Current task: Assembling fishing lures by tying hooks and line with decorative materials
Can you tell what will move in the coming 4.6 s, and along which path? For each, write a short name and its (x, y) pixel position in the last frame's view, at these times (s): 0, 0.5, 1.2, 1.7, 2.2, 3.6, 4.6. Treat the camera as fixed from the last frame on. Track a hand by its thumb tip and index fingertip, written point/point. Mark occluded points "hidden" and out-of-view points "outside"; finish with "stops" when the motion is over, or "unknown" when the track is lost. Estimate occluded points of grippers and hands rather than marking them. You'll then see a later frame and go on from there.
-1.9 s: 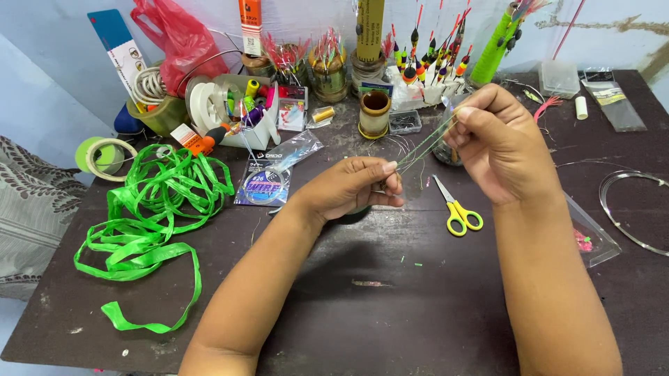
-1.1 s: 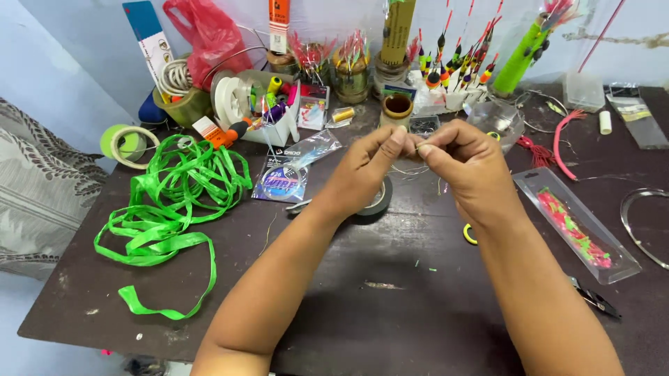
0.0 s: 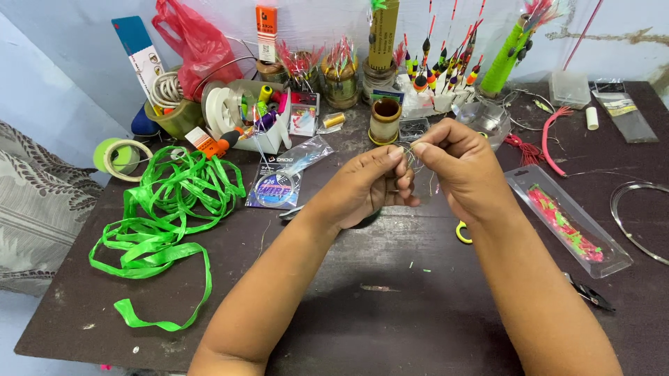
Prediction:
thin green fiber strands: (409, 153) (412, 154) (412, 154) (379, 120) (382, 125) (413, 154) (415, 156)
yellow-handled scissors: (462, 230) (462, 230) (462, 230) (459, 211) (460, 214) (441, 214) (439, 212)
left hand: (400, 150)/(404, 171) (400, 153)/(404, 171) (401, 153)/(403, 170) (365, 131)/(370, 147) (368, 135)/(372, 155) (398, 161)/(398, 183) (404, 162)/(408, 182)
right hand: (411, 149)/(416, 146) (420, 146)/(425, 144) (424, 142)/(427, 139) (452, 219)/(466, 210) (474, 225)/(472, 214) (475, 243)/(408, 234) (479, 242)/(403, 231)

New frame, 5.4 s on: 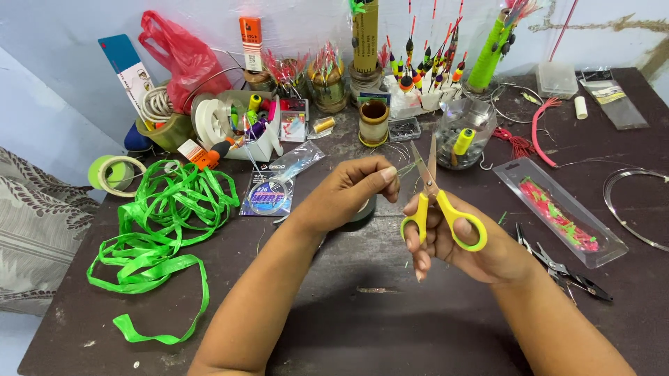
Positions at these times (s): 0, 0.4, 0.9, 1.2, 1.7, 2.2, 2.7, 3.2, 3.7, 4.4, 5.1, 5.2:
thin green fiber strands: (408, 167) (405, 166) (406, 164) (402, 161) (377, 155) (370, 153) (383, 174) (380, 185) (391, 190) (381, 179) (384, 184) (386, 184)
yellow-handled scissors: (433, 196) (427, 194) (427, 193) (450, 193) (450, 221) (467, 209) (456, 177) stops
left hand: (394, 172)/(397, 189) (393, 168)/(398, 185) (395, 169)/(399, 186) (388, 164)/(392, 183) (361, 155)/(364, 176) (352, 152)/(354, 175) (368, 173)/(361, 197) (377, 185)/(367, 203) (373, 188)/(372, 206) (377, 183)/(362, 204) (373, 185)/(355, 202) (373, 183)/(356, 203)
right hand: (463, 223)/(404, 211) (458, 219)/(405, 210) (453, 217)/(408, 209) (440, 223)/(429, 202) (463, 234)/(464, 218) (475, 220)/(481, 205) (420, 196)/(415, 162) (383, 195)/(383, 183) (388, 209)/(394, 208) (385, 196)/(381, 167) (384, 206)/(377, 158) (381, 207)/(373, 156)

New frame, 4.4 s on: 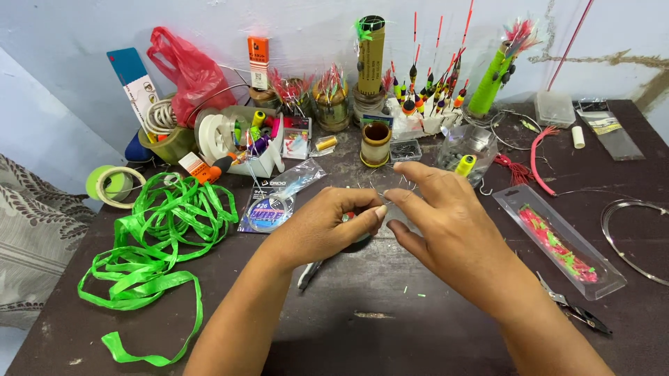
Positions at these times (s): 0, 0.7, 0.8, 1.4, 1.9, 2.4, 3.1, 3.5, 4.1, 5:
right hand: (392, 224)/(389, 195) (390, 233)/(385, 186) (387, 234)/(381, 183) (384, 216)/(381, 194) (387, 212)/(380, 190) (392, 209)/(388, 202) (388, 218)/(396, 224) (391, 223)/(382, 223) (391, 221)/(390, 226) (390, 206)/(384, 197)

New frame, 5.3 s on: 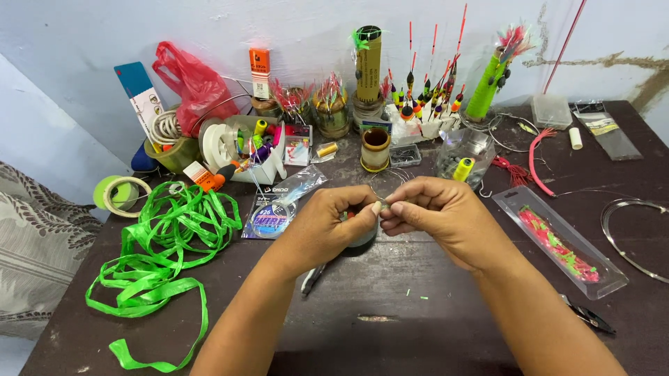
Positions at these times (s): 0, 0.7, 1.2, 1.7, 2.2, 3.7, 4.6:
thin green fiber strands: (384, 204) (387, 202) (392, 199) (393, 202) (395, 204) (384, 179) (370, 189)
left hand: (378, 209)/(372, 225) (378, 206)/(377, 224) (373, 200)/(376, 215) (377, 192)/(392, 190) (394, 218)/(398, 210) (368, 177)/(379, 183) (364, 171)/(375, 169)
right hand: (393, 208)/(388, 201) (398, 206)/(396, 198) (413, 195)/(411, 188) (404, 204)/(399, 197) (410, 208)/(399, 197) (403, 188)/(402, 180) (397, 185)/(385, 183)

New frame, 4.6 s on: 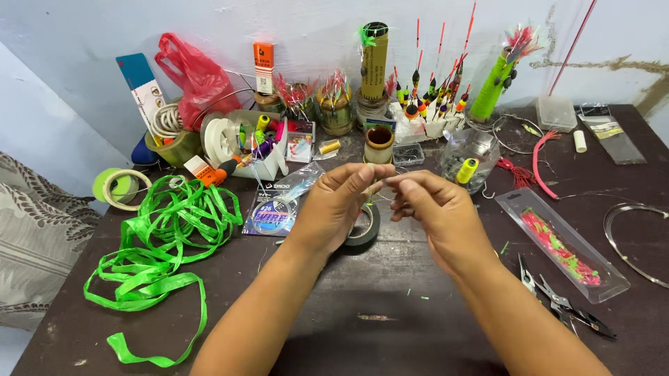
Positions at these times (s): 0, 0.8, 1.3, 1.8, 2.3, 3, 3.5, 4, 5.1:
thin green fiber strands: (375, 187) (389, 203) (383, 195) (383, 200) (385, 202) (382, 195) (381, 196) (381, 195) (385, 199)
left hand: (370, 169)/(381, 167) (388, 182)/(399, 183) (379, 172)/(392, 177) (384, 177)/(395, 187) (388, 176)/(399, 187) (379, 171)/(393, 176) (378, 169)/(392, 176) (378, 170)/(393, 175) (388, 181)/(397, 169)
right hand: (402, 184)/(390, 182) (391, 200)/(387, 196) (393, 197)/(391, 198) (387, 200)/(388, 202) (396, 199)/(393, 202) (383, 199)/(386, 203) stops

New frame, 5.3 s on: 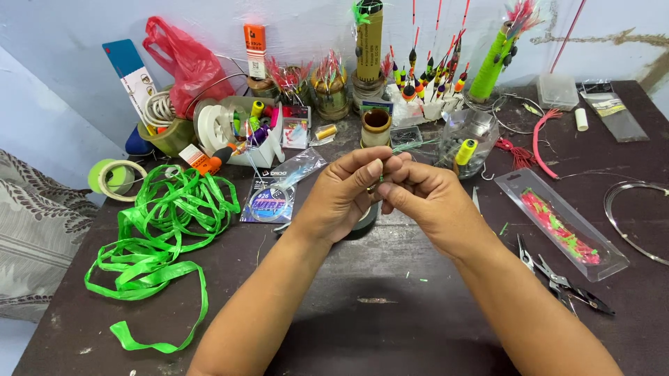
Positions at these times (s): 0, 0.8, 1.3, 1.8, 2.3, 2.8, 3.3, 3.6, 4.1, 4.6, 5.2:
thin green fiber strands: (380, 180) (387, 185) (394, 189) (399, 192) (396, 189) (396, 189) (406, 193) stops
left hand: (380, 163)/(388, 148) (380, 191)/(393, 174) (392, 190)/(374, 211) (398, 199)/(386, 216) (381, 175)/(392, 165) (393, 188)/(394, 205) (402, 201)/(391, 219) (401, 202)/(401, 218) (392, 207)/(401, 211) (401, 199)/(406, 191) (393, 186)/(393, 203)
right hand: (376, 186)/(379, 188) (393, 202)/(400, 205) (395, 195)/(409, 203) (403, 194)/(414, 199) (408, 190)/(423, 202) (398, 193)/(415, 204) (412, 188)/(422, 198) (415, 191)/(415, 188) (421, 187)/(423, 189) (406, 193)/(422, 204) (410, 193)/(414, 195)

